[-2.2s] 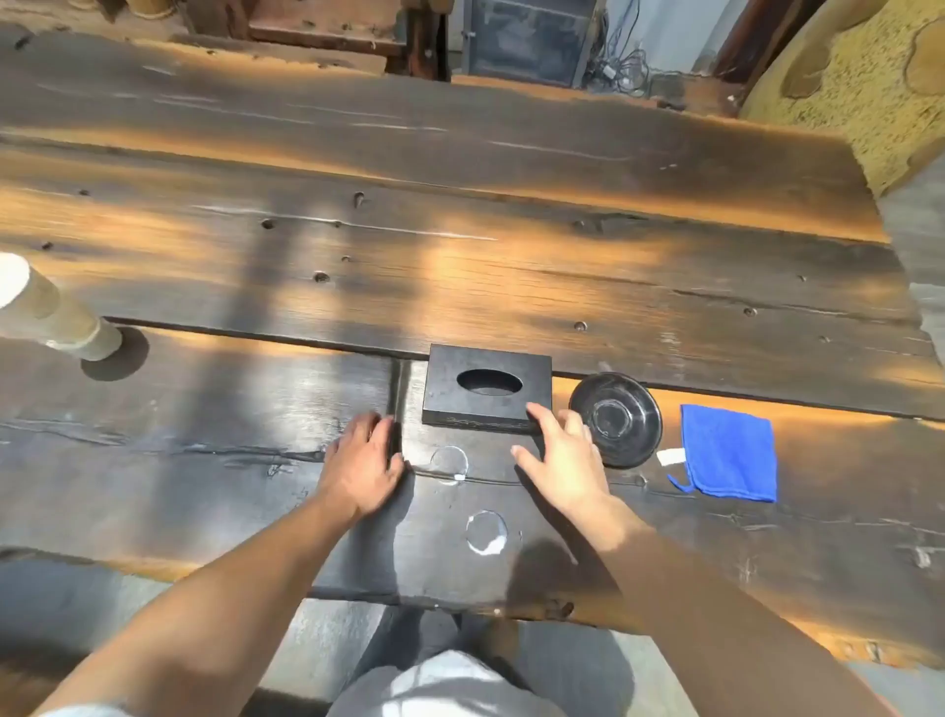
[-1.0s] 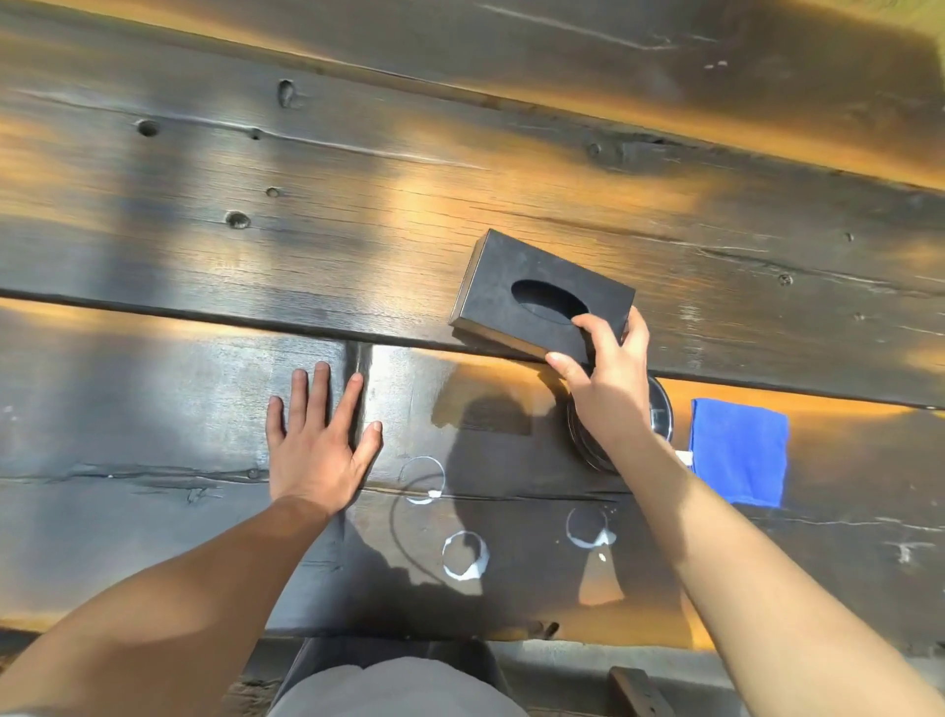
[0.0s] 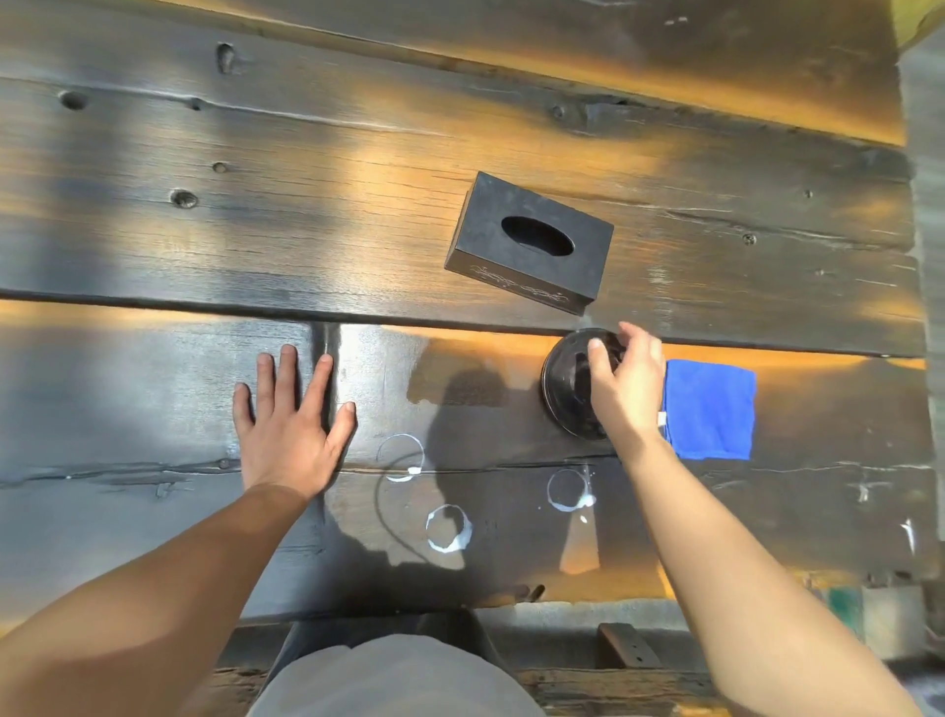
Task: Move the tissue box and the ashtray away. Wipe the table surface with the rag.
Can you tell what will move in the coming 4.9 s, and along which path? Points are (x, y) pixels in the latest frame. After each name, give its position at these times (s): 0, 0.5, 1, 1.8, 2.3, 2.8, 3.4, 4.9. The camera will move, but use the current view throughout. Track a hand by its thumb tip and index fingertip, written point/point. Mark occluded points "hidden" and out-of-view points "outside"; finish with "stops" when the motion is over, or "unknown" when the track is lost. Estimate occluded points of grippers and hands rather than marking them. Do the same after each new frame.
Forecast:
round black ashtray: (585, 383) (593, 381) (604, 372) (654, 269) stops
blue rag: (709, 409) (709, 409) (709, 409) (709, 409) (700, 405) (692, 404) (591, 436) (410, 469)
left hand: (342, 401)/(315, 357) (428, 382)/(407, 344) (480, 365)/(456, 320) (479, 365)/(456, 322) (479, 365)/(456, 322) (478, 366)/(455, 321) (401, 380)/(386, 340) (278, 446)/(256, 402)
right hand: (599, 346)/(620, 330) (623, 425)/(623, 433) (627, 429)/(639, 433) (661, 321)/(668, 319) (704, 387)/(724, 380) (684, 400)/(697, 384) (609, 427)/(594, 429) (389, 507)/(385, 459)

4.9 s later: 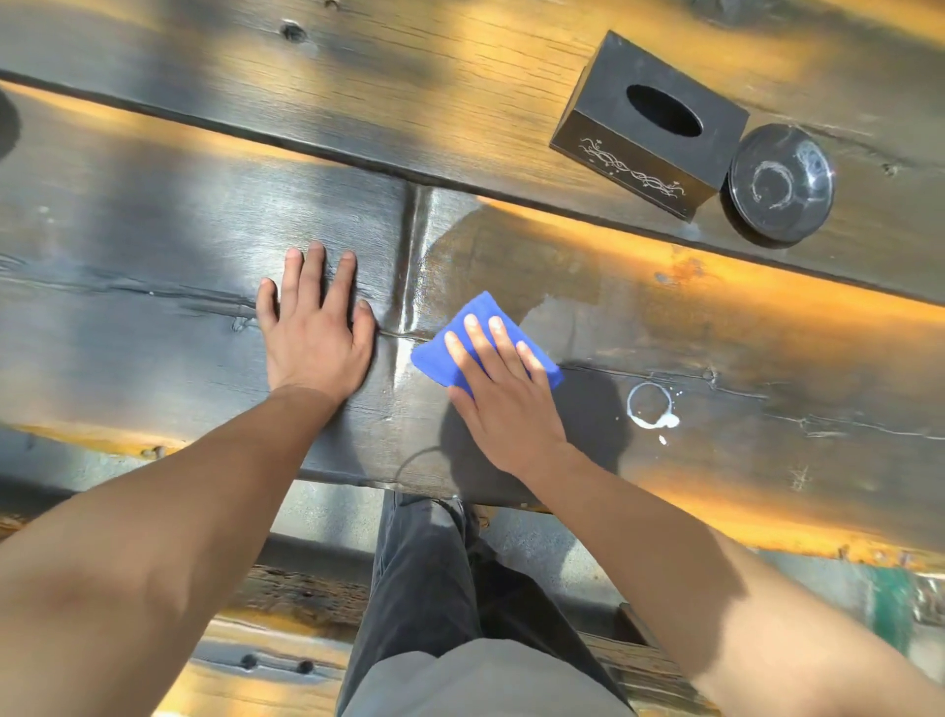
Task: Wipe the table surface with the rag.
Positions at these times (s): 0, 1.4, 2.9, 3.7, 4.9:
blue rag: (484, 353) (577, 422) (646, 352) (735, 483) (687, 486)
left hand: (355, 302)/(339, 254) (354, 302)/(337, 254) (530, 358)/(523, 307) stops
right hand: (460, 386)/(461, 336) (547, 438)/(557, 396) (609, 377)/(620, 337) (731, 496)/(737, 468) (673, 501)/(674, 472)

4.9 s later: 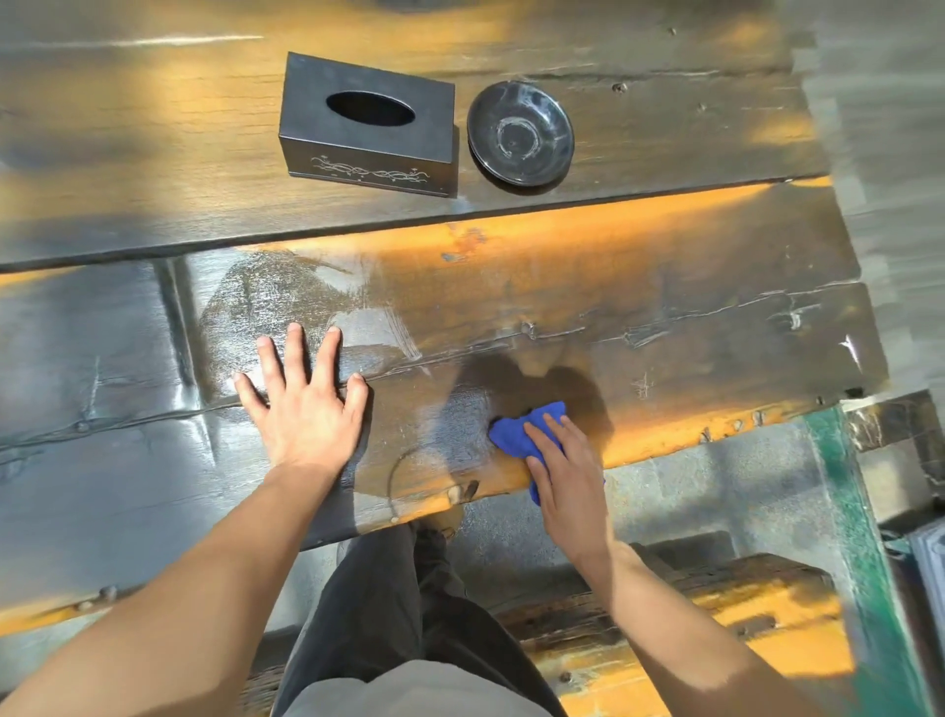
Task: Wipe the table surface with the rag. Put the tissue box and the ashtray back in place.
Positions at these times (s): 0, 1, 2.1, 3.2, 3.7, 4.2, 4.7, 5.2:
black tissue box: (368, 124) (368, 124) (368, 124) (368, 124) (371, 127) (359, 234) (370, 266) (367, 265)
round black ashtray: (520, 135) (520, 135) (525, 221) (522, 255) stops
blue rag: (532, 439) (646, 269) stops
left hand: (349, 377)/(327, 334) (379, 351)/(356, 308) (381, 353)/(358, 310) (292, 362)/(259, 320) (286, 378)/(248, 333) stops
right hand: (533, 456)/(530, 428) (552, 178)/(560, 186) (569, 253)/(569, 252) (410, 190)/(426, 137) (407, 167)/(400, 129) (406, 269)/(395, 230) (416, 311)/(403, 263) (429, 306)/(441, 238)

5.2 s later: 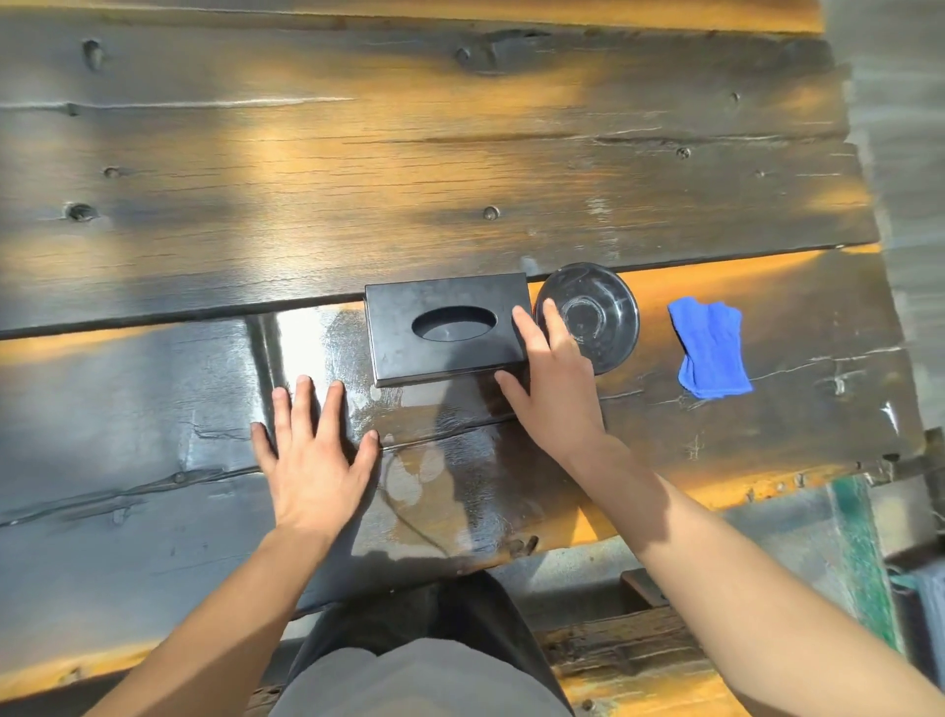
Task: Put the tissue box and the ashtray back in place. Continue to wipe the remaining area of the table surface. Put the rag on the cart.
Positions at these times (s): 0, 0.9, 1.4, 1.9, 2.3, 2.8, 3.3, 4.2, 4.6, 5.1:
blue rag: (710, 347) (718, 335) (724, 361) (843, 516) outside outside outside outside outside outside
left hand: (365, 431)/(333, 388) (640, 449)/(622, 400) (630, 447)/(614, 396) (651, 442)/(622, 394) (819, 524)/(794, 526) (934, 552)/(921, 551) outside outside outside outside
right hand: (505, 374)/(522, 311) (694, 347)/(703, 317) (699, 373)/(702, 347) (794, 484)/(784, 488) (922, 616)/(932, 637) (941, 678)/(914, 674) outside outside outside outside

